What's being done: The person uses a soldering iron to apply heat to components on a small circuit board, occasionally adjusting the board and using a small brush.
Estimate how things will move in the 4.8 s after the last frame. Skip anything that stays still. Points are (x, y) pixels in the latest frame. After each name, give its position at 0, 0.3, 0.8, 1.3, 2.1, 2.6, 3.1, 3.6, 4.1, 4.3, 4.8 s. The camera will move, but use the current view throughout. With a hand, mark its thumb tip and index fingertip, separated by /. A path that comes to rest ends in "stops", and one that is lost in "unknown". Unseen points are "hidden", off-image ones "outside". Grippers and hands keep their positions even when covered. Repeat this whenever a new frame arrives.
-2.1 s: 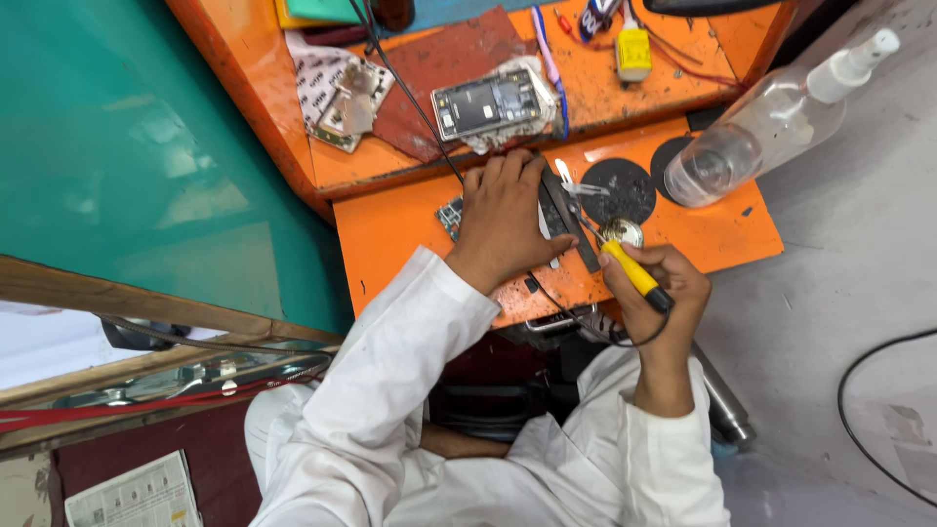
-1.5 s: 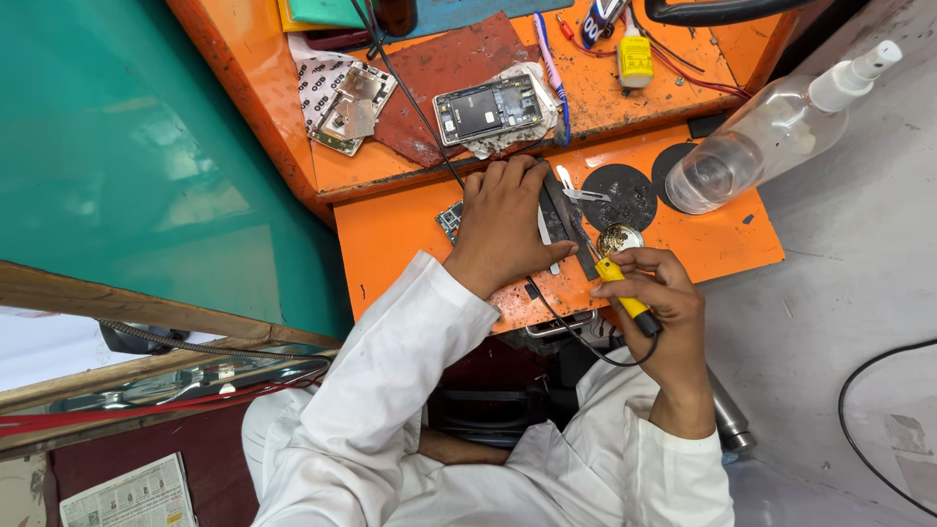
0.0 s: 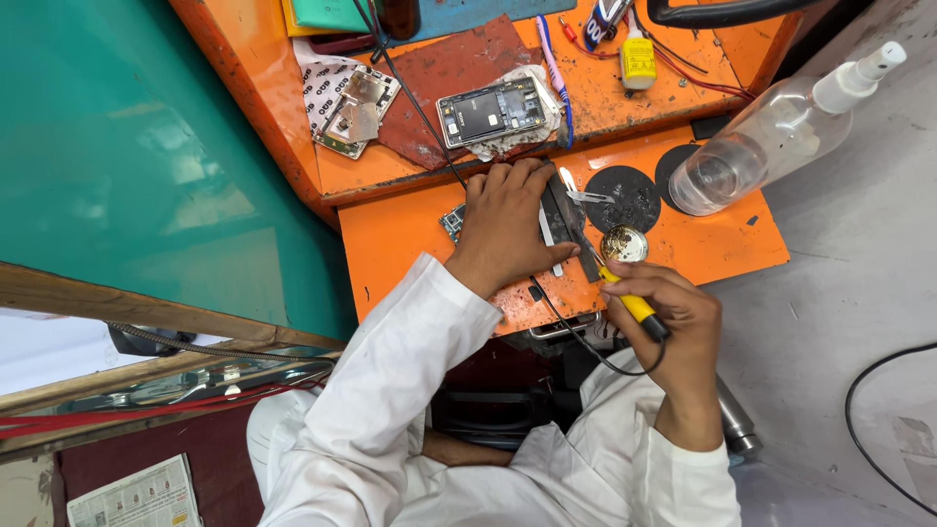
yellow-handled soldering iron: (621, 288) (620, 284) (634, 264) (660, 286) (663, 305) (663, 303) (657, 297) (589, 306) (578, 304) stops
small green circuit board: (460, 222) (460, 222) (460, 222) (460, 225) (460, 230) (462, 227) (489, 227) (504, 231) stops
left hand: (575, 256)/(549, 165) (573, 256)/(551, 165) (576, 256)/(553, 165) (576, 229)/(548, 179) (471, 277)/(460, 203) (462, 269)/(467, 211) (496, 259)/(497, 203) (506, 271)/(512, 202) (507, 268)/(515, 218) (505, 270)/(516, 212) (503, 272)/(518, 206)
right hand: (605, 294)/(605, 282) (606, 290)/(606, 276) (616, 266)/(625, 257) (693, 284)/(670, 279) (653, 289)/(669, 290) (648, 285)/(661, 286) (643, 285)/(660, 283) (574, 305)/(598, 294) (564, 306)/(589, 296) (561, 306)/(586, 299) (558, 307)/(580, 301)

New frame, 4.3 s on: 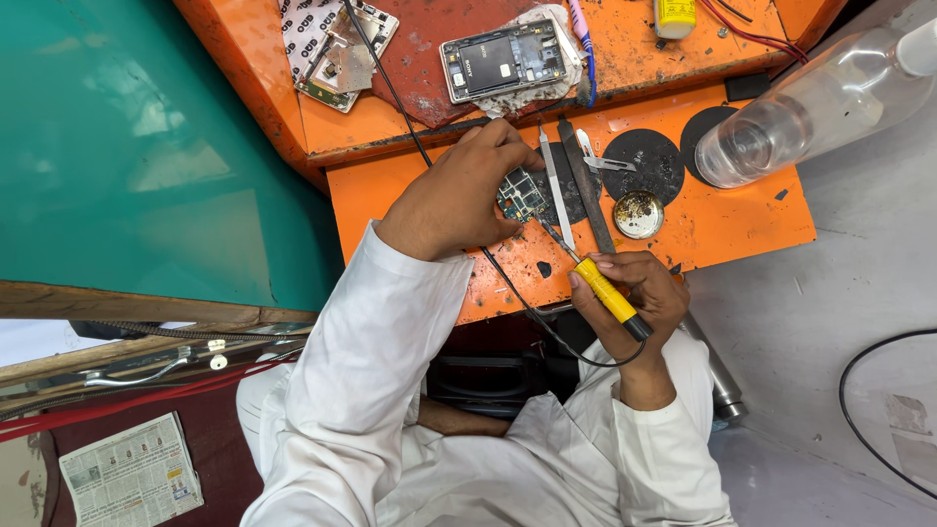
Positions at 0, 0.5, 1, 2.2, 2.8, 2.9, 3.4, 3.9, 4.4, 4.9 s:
yellow-handled soldering iron: (591, 274) (589, 275) (586, 274) (587, 273) (588, 274) (587, 274) (582, 274) (586, 271) (578, 273) (563, 287)
right hand: (578, 275)/(607, 269) (574, 276)/(599, 270) (573, 275)/(597, 272) (573, 274)/(598, 273) (570, 277)/(597, 275) (571, 277)/(598, 276) (566, 276)/(591, 274) (569, 271)/(594, 270) (563, 272)/(588, 274) (541, 280)/(573, 291)

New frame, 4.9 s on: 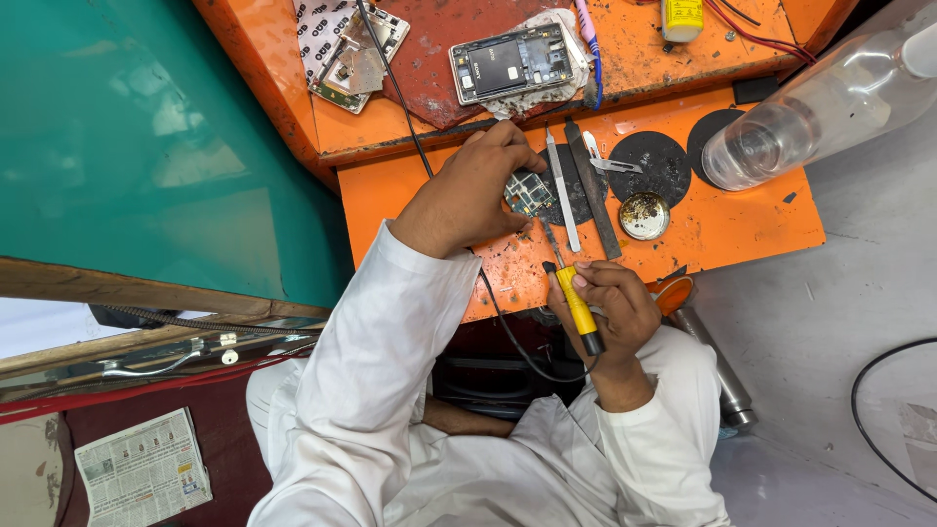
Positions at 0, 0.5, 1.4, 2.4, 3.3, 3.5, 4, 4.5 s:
yellow-handled soldering iron: (571, 287) (583, 284) (569, 282) (582, 285) (586, 278) (578, 284) (583, 278) (595, 283)
left hand: (527, 234)/(540, 170) (531, 228)/(512, 158) (526, 224)/(508, 164) (523, 227)/(517, 165) (524, 226)/(522, 161) (522, 228)/(522, 161) (523, 229)/(525, 160) (521, 208)/(521, 154)
right hand: (549, 279)/(581, 291) (567, 278)/(595, 285) (549, 274)/(578, 282) (564, 279)/(597, 289) (568, 272)/(595, 283) (559, 280)/(588, 285) (564, 271)/(593, 282) (577, 273)/(605, 282)

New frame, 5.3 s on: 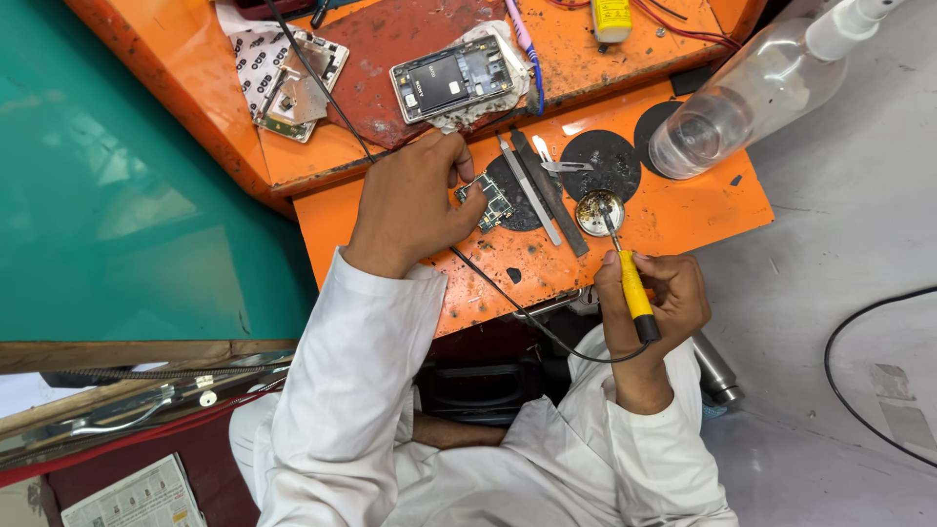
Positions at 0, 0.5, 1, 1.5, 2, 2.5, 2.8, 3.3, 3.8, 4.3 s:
yellow-handled soldering iron: (630, 272) (636, 268) (635, 267) (637, 263) (563, 288) (551, 280) stops
left hand: (476, 188)/(461, 174) (482, 197)/(464, 176) (483, 205)/(468, 173) (485, 238)/(471, 168) (477, 238)/(476, 170) (474, 239)/(475, 171) (476, 239)/(475, 171) (485, 240)/(477, 170) stops
right hand: (614, 255)/(636, 269) (619, 252)/(643, 267) (619, 250)/(640, 263) (620, 245)/(642, 259) (549, 287)/(575, 281) (535, 279)/(556, 275) (539, 274)/(559, 274) (541, 273)/(561, 273) (540, 274)/(563, 275) (535, 276)/(553, 277)

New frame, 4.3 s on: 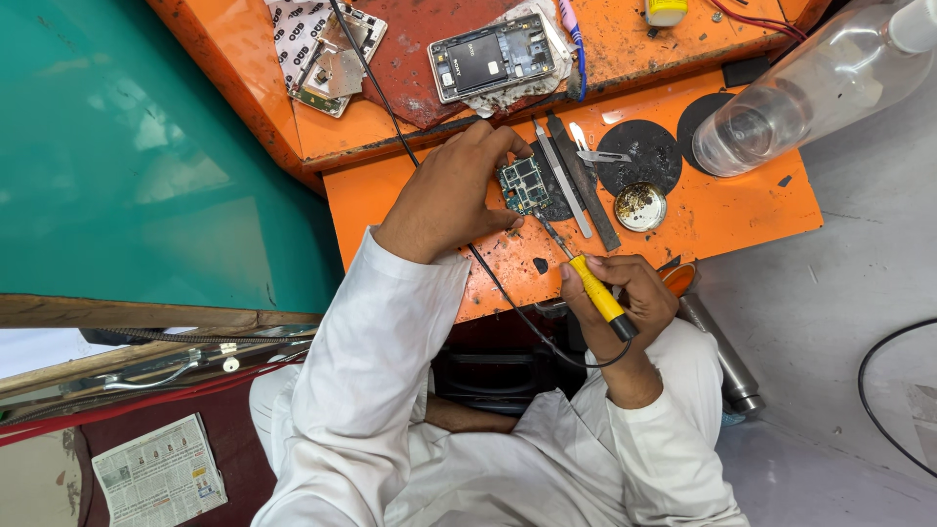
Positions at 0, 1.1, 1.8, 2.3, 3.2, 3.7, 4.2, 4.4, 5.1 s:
yellow-handled soldering iron: (584, 272) (590, 275) (590, 274) (591, 273) (593, 275) (653, 287) (674, 267) (672, 266) (678, 274)
right hand: (566, 268)/(585, 270) (573, 268)/(596, 271) (573, 265)/(595, 271) (574, 265)/(597, 271) (574, 265)/(598, 270) (632, 273)/(655, 282) (659, 249)/(679, 267) stops

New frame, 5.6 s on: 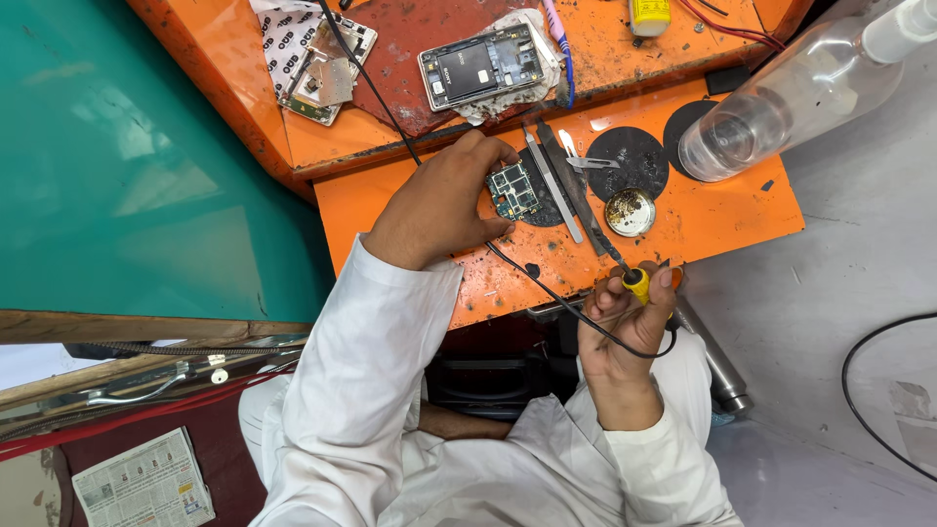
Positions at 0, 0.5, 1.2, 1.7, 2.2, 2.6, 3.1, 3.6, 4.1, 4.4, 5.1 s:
yellow-handled soldering iron: (634, 280) (632, 287) (626, 322) (685, 278) (677, 263) (682, 262) (680, 263) stops
small round metal flux tin: (630, 212) (630, 212) (630, 212) (630, 212) (633, 211) (652, 202) (636, 211) stops
left hand: (510, 230)/(509, 160) (509, 232)/(509, 159) (509, 231)/(510, 160) (552, 235)/(551, 160) (626, 239)/(625, 185) (619, 242)/(619, 193) (623, 240)/(629, 184) (619, 241)/(628, 186) stops
right hand: (673, 276)/(645, 269) (667, 283)/(641, 278) (613, 350)/(645, 338) (670, 263)/(687, 275) (661, 251)/(682, 260) (667, 250)/(686, 261) (667, 252)/(685, 261) (669, 251)/(688, 262) (665, 253)/(685, 259) stops

